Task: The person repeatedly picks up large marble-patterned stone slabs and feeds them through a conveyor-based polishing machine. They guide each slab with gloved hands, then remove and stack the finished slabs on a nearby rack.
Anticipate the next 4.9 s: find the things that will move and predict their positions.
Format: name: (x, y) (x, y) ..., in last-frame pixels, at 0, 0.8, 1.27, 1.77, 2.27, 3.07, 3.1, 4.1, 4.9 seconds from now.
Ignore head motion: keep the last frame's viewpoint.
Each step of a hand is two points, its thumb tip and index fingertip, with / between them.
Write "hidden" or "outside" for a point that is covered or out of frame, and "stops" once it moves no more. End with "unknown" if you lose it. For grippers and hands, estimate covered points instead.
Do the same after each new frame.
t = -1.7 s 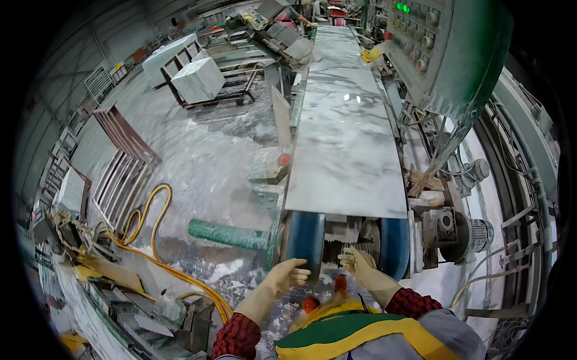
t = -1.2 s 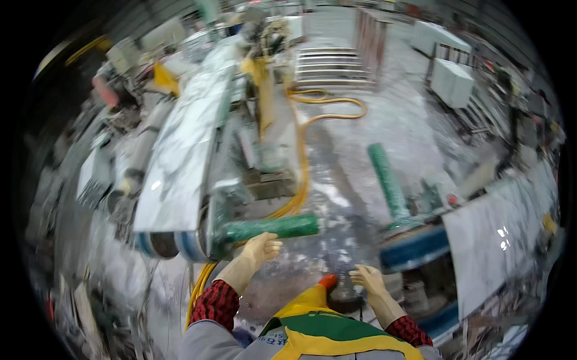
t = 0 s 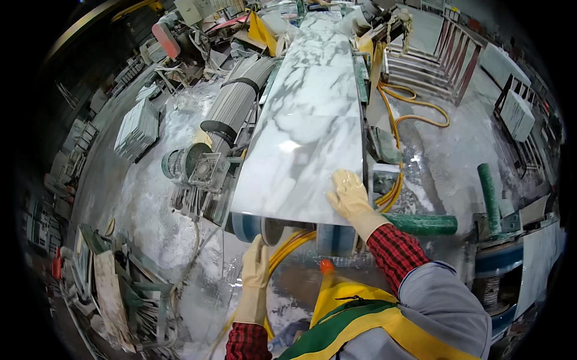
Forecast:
white marble slab with branching grey veins: (302, 166) (301, 160) (285, 164) (284, 173) (288, 179) (285, 183) (285, 184) (289, 190) (288, 192)
left hand: (265, 249)/(260, 237) (268, 193)/(268, 176) (274, 195)/(274, 179) (266, 215)/(265, 197) (275, 188)/(275, 172) (256, 225)/(258, 210) (255, 227)/(257, 211) (265, 199)/(268, 184) (246, 248)/(253, 233)
right hand: (331, 192)/(338, 172) (344, 147)/(353, 133) (349, 215)/(366, 202) (350, 233)/(366, 221) (346, 242)/(359, 229) (343, 247)/(359, 234) (343, 247)/(359, 234) (336, 267)/(359, 259) (311, 244)/(308, 252)

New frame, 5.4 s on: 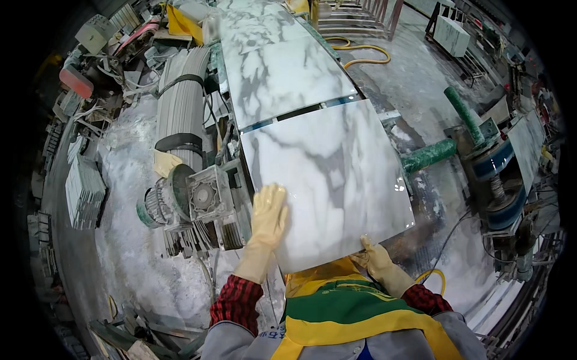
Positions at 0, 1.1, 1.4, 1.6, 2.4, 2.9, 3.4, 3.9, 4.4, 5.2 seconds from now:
white marble slab with branching grey veins: (326, 184) (348, 173) (412, 144) (461, 151) (481, 199) (489, 192) (495, 183) (500, 179) (501, 178) (509, 171)
left hand: (285, 208)/(281, 189) (283, 115)/(262, 115) (322, 88)/(308, 98) (381, 120)/(373, 128) (448, 162)/(452, 156) (462, 162)/(463, 155) (469, 151)/(460, 153) (480, 147)/(469, 149) (476, 147)/(467, 150) (500, 168)/(506, 165)
right hand: (363, 236)/(354, 244) (351, 254)/(353, 235) (434, 210)/(429, 201) (487, 199)/(483, 191) (497, 225)/(491, 230) (494, 244)/(486, 241) (491, 234)/(490, 235) (496, 231)/(493, 233) (501, 231)/(495, 232) (512, 211)/(514, 211)

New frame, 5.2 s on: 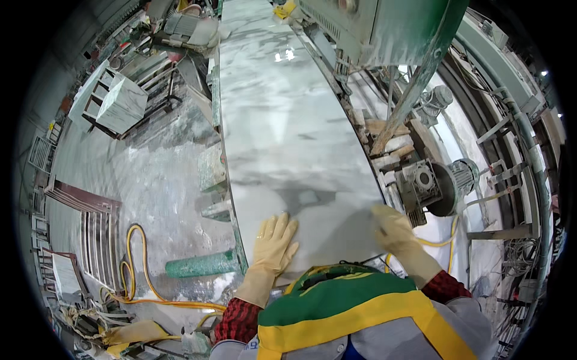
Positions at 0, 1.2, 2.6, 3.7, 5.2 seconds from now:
white marble slab with branching grey veins: (305, 205) (314, 219) (292, 204) (289, 195) hidden
left hand: (294, 242)/(292, 222) (285, 249)/(284, 234) (313, 259)/(316, 240) outside/(259, 359) outside
right hand: (375, 227)/(376, 210) (308, 241)/(302, 223) (343, 215)/(340, 198) (332, 172)/(324, 160) outside

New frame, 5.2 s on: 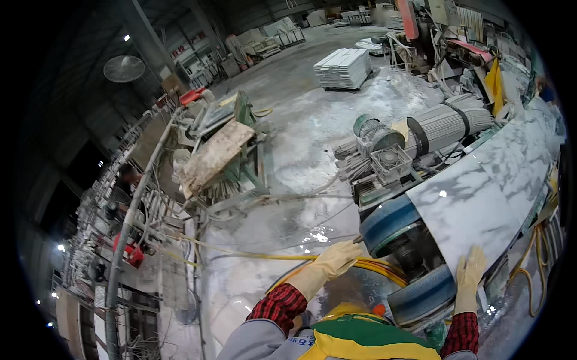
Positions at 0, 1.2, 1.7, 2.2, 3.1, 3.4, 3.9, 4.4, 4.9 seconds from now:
left hand: (358, 260)/(364, 251) (420, 225)/(431, 210) (423, 221)/(434, 207) (421, 221)/(433, 208) (418, 222)/(429, 210) (417, 222)/(429, 211) (415, 223)/(426, 212) (413, 224)/(424, 214) (410, 225)/(422, 215)
right hand: (465, 257)/(477, 244) (455, 281)/(473, 276) (464, 269)/(479, 262) (463, 271)/(478, 263) (461, 275)/(476, 267) (460, 276)/(475, 268) (458, 278)/(473, 269) (456, 279)/(471, 271) (455, 280)/(470, 273)

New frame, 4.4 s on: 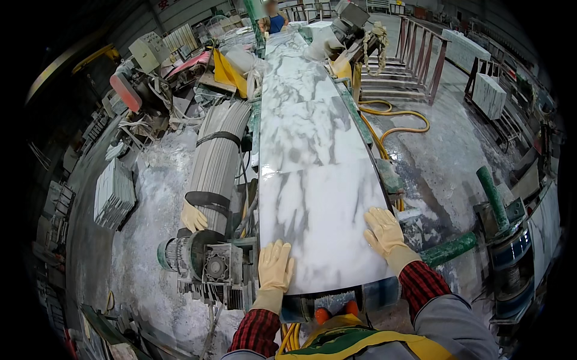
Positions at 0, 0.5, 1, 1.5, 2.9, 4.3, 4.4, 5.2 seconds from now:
white marble slab with grey streaks: (323, 226) (323, 229) (324, 231) (324, 234) (326, 242) (329, 251) (329, 250) (323, 253)
left hand: (292, 260)/(288, 245) (292, 263)/(288, 247) (292, 265)/(288, 250) (292, 268)/(288, 253) (291, 275)/(288, 261) (292, 295)/(289, 280) (292, 294)/(289, 279) (292, 283)/(287, 267)
right hand: (367, 233)/(368, 215) (367, 235)/(369, 217) (368, 238)/(369, 220) (368, 240)/(369, 222) (370, 247)/(371, 230) (380, 287)/(385, 268) (379, 286)/(384, 266) (361, 227)/(366, 210)

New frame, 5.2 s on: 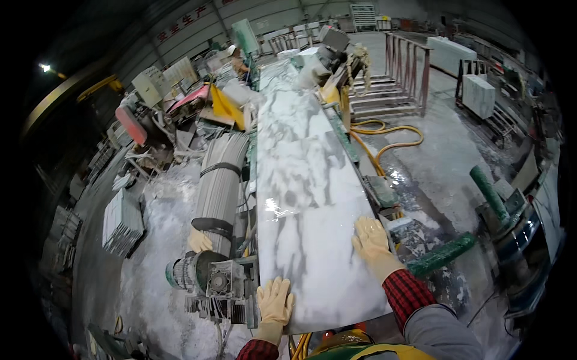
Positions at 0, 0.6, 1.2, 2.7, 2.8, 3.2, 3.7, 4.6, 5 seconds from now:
white marble slab with grey streaks: (320, 267) (329, 270) (331, 276) (344, 286) (338, 284) (361, 283) (493, 266) (510, 278) (517, 269)
left hand: (292, 297)/(287, 281) (293, 311)/(291, 295) (293, 297)/(294, 282) (307, 235)/(301, 229) (304, 235)/(296, 233) (302, 246)/(285, 241) (429, 243)/(417, 257) (496, 240)/(486, 241) (503, 234)/(495, 237)
right hand: (355, 240)/(358, 224) (389, 316)/(399, 299) (349, 318)/(351, 311) (358, 334)/(349, 338) (353, 332)/(347, 337) (365, 339)/(368, 330) (509, 308)/(510, 299) (519, 305)/(522, 301) (521, 312)/(517, 310)

